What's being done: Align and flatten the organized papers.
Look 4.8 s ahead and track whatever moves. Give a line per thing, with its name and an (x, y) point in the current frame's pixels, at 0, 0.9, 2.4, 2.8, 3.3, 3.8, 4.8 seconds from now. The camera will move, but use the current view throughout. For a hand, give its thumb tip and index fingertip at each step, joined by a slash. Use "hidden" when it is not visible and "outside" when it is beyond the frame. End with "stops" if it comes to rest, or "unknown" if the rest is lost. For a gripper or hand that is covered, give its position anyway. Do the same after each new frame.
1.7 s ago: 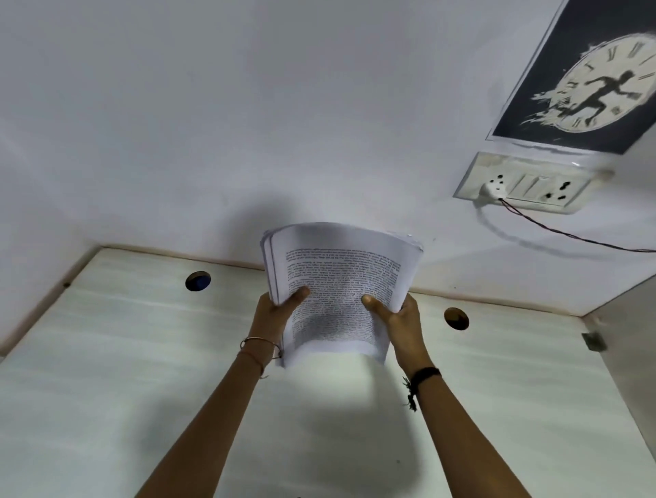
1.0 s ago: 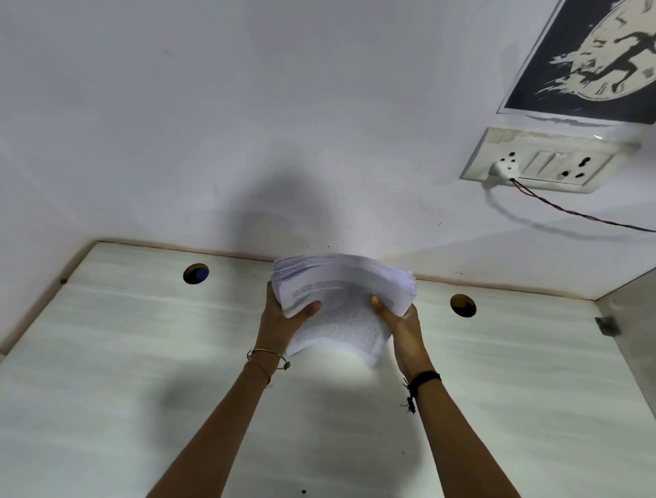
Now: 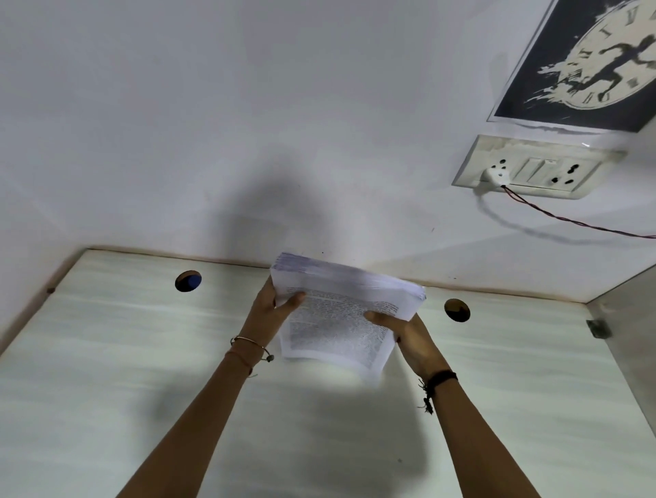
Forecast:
stack of printed white papers: (340, 316) (338, 319) (337, 310) (337, 316) (333, 310) (339, 302) (335, 325)
left hand: (311, 294)/(297, 270) (298, 308)/(290, 263) (295, 305)/(293, 293) (306, 311)/(294, 293) (303, 288)/(295, 282) (287, 292)/(281, 293) (295, 329)/(273, 321)
right hand: (366, 318)/(368, 290) (365, 320)/(363, 292) (365, 310)/(368, 291) (362, 323)/(370, 318) (361, 288)/(383, 289) (383, 303)/(388, 296) (377, 333)/(377, 312)

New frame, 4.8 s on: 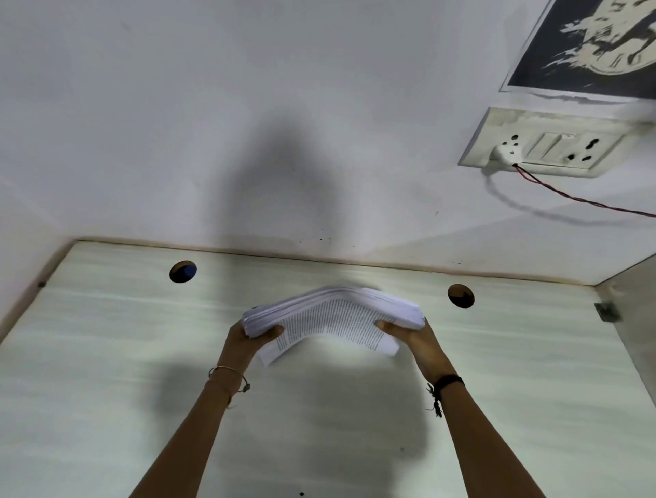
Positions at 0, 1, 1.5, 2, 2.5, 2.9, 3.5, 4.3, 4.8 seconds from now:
stack of printed white papers: (334, 316) (333, 316) (334, 314) (334, 313) (335, 313) (334, 314) (333, 314) (341, 297) (339, 304)
left hand: (293, 322)/(270, 313) (301, 295)/(299, 282) (293, 322)/(314, 284) (322, 290)/(321, 289) (328, 320)/(328, 291) (319, 305)/(316, 290) (317, 315)/(318, 287) (284, 298)/(278, 296) (299, 311)/(282, 307)
right hand: (379, 324)/(378, 302) (381, 316)/(382, 298) (382, 313)/(383, 295) (381, 312)/(383, 295) (382, 313)/(383, 297) (381, 313)/(383, 296) (380, 315)/(381, 299) (392, 291)/(394, 288) (378, 319)/(386, 306)

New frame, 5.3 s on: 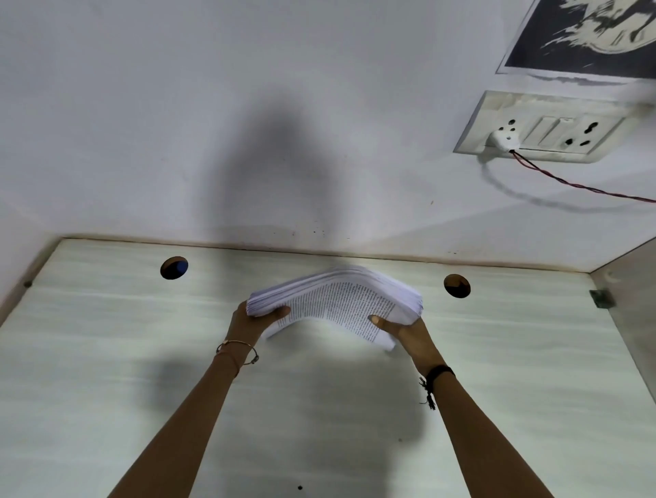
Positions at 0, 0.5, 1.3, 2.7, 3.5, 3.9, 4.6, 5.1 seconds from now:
stack of printed white papers: (335, 299) (334, 289) (331, 281) (332, 318) (330, 358) stops
left hand: (286, 311)/(273, 297) (283, 299)/(291, 274) (306, 298)/(296, 277) (300, 296)/(298, 313) (284, 369)/(281, 329) (290, 370)/(290, 337) (324, 364)/(292, 333) (325, 363)/(292, 333)
right hand: (372, 319)/(381, 298) (378, 263)/(411, 270) (357, 279)/(362, 275) (360, 309)/(374, 327) (371, 348)/(370, 351) (371, 346)/(375, 343) (327, 332)/(327, 306) (348, 301)/(358, 280)

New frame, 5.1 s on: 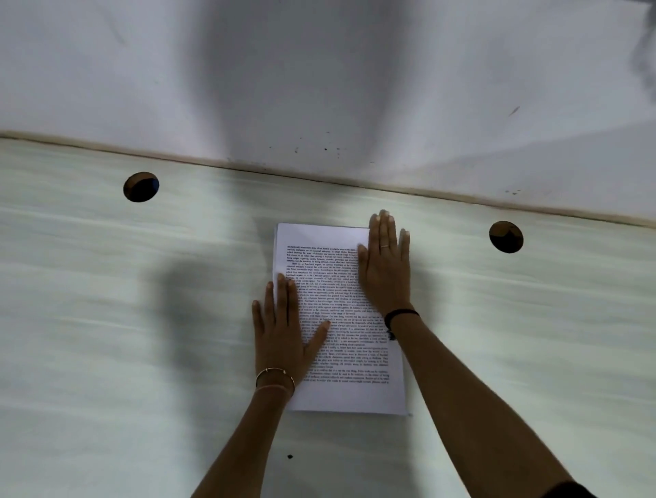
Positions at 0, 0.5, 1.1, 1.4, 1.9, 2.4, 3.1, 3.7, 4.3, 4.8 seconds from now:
left hand: (328, 322)/(289, 282) (317, 282)/(315, 251) (296, 310)/(289, 277) (294, 310)/(287, 277) (341, 321)/(326, 289) (292, 334)/(278, 300) (282, 332)/(269, 303) (282, 332)/(268, 301) (282, 332)/(267, 301) (276, 333)/(265, 303)
right hand: (364, 247)/(379, 221) (352, 289)/(366, 258) (352, 288)/(364, 257) (321, 315)/(333, 282) (370, 335)/(383, 301) (373, 335)/(382, 300) (297, 279)/(284, 252) (356, 278)/(353, 249) (359, 344)/(370, 309) (381, 348)/(397, 312)

